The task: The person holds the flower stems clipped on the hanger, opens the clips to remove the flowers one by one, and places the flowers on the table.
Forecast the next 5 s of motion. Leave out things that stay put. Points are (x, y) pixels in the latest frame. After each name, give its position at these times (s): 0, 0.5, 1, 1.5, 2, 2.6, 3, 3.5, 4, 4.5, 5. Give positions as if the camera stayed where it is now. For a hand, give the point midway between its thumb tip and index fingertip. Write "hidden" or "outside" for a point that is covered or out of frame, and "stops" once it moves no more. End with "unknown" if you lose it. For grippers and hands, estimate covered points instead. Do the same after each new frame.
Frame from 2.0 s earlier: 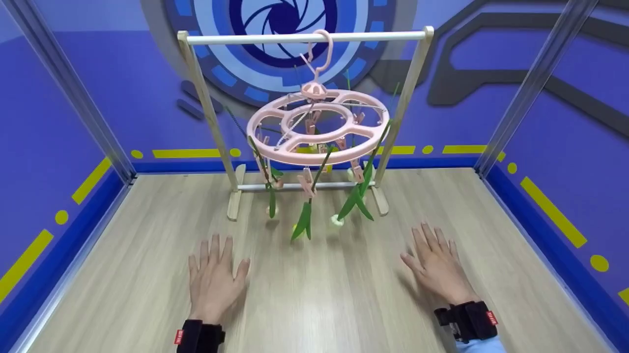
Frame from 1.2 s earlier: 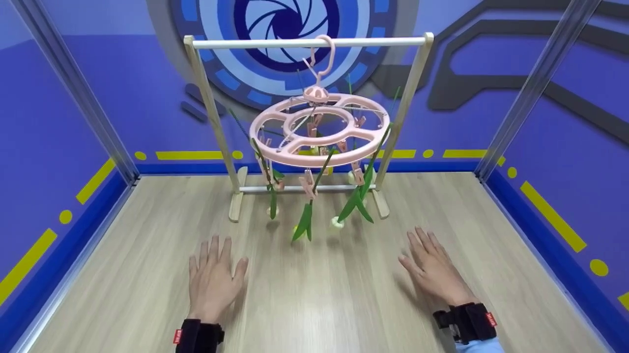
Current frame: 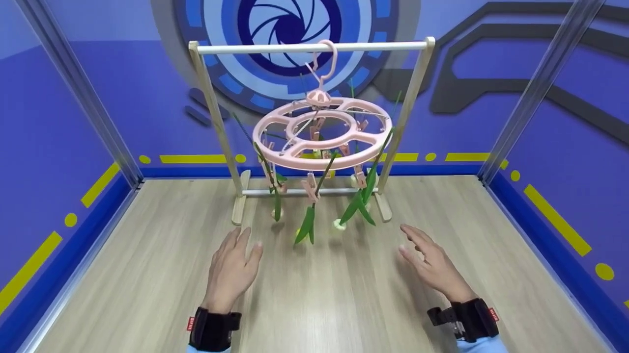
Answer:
yellow tulip: (311, 212) (311, 212) (311, 212) (311, 212) (311, 212) (311, 212) (318, 216) (320, 222) (324, 224) stops
pink clip: (311, 188) (311, 188) (311, 188) (311, 188) (311, 188) (311, 188) (314, 193) (319, 196) (323, 197) (320, 200) (318, 201)
left hand: (258, 240) (271, 228) (285, 220) (296, 213) (304, 208) (313, 204) (315, 203) (317, 201) (322, 200) (317, 201) (315, 199)
right hand: (404, 241) (394, 233) (380, 233) (370, 235) (359, 235) (337, 226) (327, 216) (324, 216) (327, 220) stops

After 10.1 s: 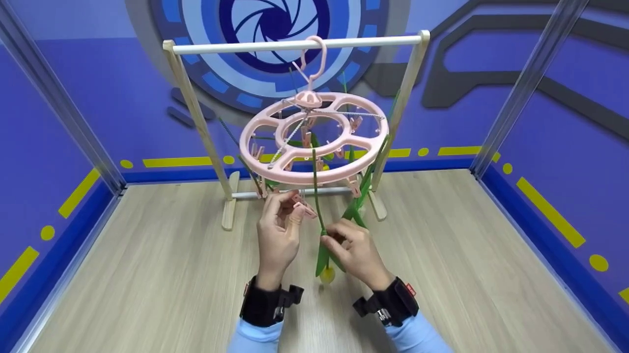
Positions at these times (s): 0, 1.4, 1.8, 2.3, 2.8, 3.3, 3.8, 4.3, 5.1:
yellow tulip: (323, 233) (344, 235) (355, 234) (374, 230) (392, 227) (405, 224) (406, 229) (407, 237) (414, 252)
pink clip: (305, 209) (304, 197) stops
left hand: (305, 203) (306, 200) (311, 208) (308, 217) (317, 227) (325, 232) (329, 237) (337, 244) (348, 254)
right hand: (326, 239) (340, 242) (351, 240) (368, 235) (387, 232) (398, 231) (401, 234) (402, 237) (414, 252)

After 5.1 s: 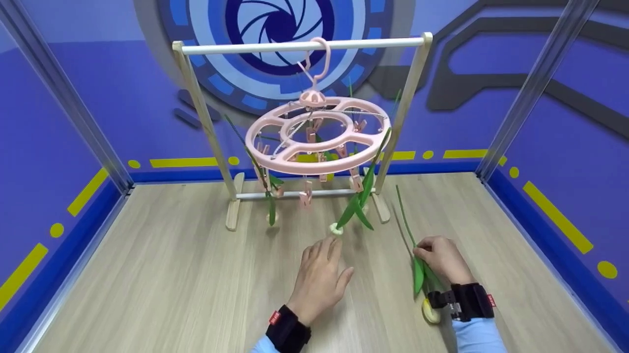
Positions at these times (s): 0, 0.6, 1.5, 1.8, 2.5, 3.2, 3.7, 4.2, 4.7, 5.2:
left hand: (350, 256) (351, 258) (350, 257) (349, 255) (344, 249) (348, 233) (354, 213) (356, 204) (362, 204) (365, 205)
right hand: (417, 255) (422, 258) (423, 260) (424, 259) (418, 253) (405, 242) (385, 224) (370, 211) (361, 211) (357, 217)

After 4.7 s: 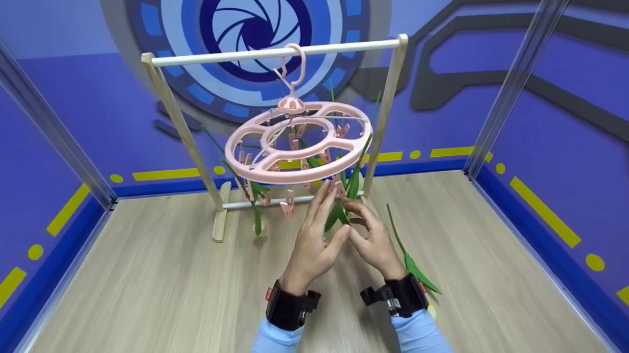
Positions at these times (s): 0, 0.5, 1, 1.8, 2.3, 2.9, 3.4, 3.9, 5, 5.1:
white tulip: (340, 207) (340, 210) (340, 211) (343, 222) (345, 225) (344, 224) (340, 226) (338, 227) stops
pink clip: (339, 186) (339, 187) (338, 189) (338, 199) (336, 202) (334, 205) (329, 211) stops
left hand: (346, 211) (349, 212) (349, 211) (339, 210) (335, 209) (332, 209) (326, 210) (325, 211) (322, 207) (322, 206)
right hand: (346, 217) (343, 223) (340, 223) (346, 226) (347, 225) (345, 226) (343, 230) (340, 231) stops

